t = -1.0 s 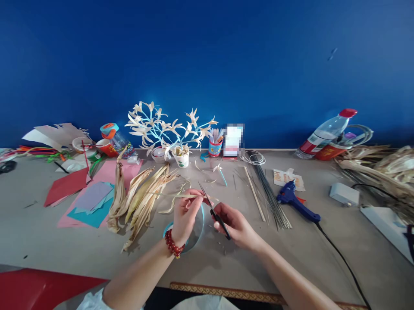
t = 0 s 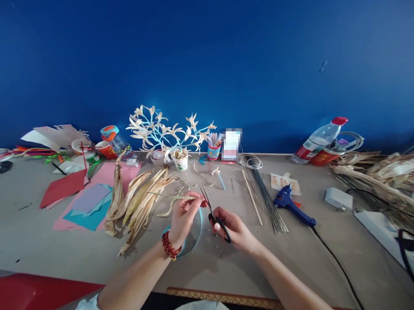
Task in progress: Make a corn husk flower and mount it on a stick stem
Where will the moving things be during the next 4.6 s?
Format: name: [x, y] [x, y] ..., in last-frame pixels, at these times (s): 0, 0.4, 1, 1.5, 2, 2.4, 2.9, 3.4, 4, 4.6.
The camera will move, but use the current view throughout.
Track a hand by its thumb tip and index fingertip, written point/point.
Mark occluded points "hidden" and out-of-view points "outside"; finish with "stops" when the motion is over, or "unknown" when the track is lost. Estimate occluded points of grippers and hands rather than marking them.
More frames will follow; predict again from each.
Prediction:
black-handled scissors: [214, 216] [231, 208] [232, 212] [213, 218] [214, 218] [225, 210] [229, 209] [247, 204] [236, 208] [215, 219]
thin corn husk strip: [186, 198] [193, 206] [200, 243] [197, 238] [199, 233] [199, 239] [204, 235] [204, 212] [192, 203] [185, 197]
left hand: [201, 197]/[203, 201] [214, 211]/[214, 218] [223, 226]/[219, 229] [205, 202]/[206, 210] [205, 203]/[206, 209] [211, 207]/[210, 214] [224, 224]/[214, 223] [202, 196]/[207, 197] [216, 215]/[215, 218] [204, 202]/[203, 207]
right hand: [212, 225]/[216, 225] [219, 217]/[227, 210] [227, 229]/[231, 214] [212, 231]/[217, 227] [209, 230]/[219, 228] [216, 223]/[223, 215] [219, 227]/[226, 216] [229, 216]/[235, 208] [222, 218]/[227, 212] [213, 233]/[219, 227]

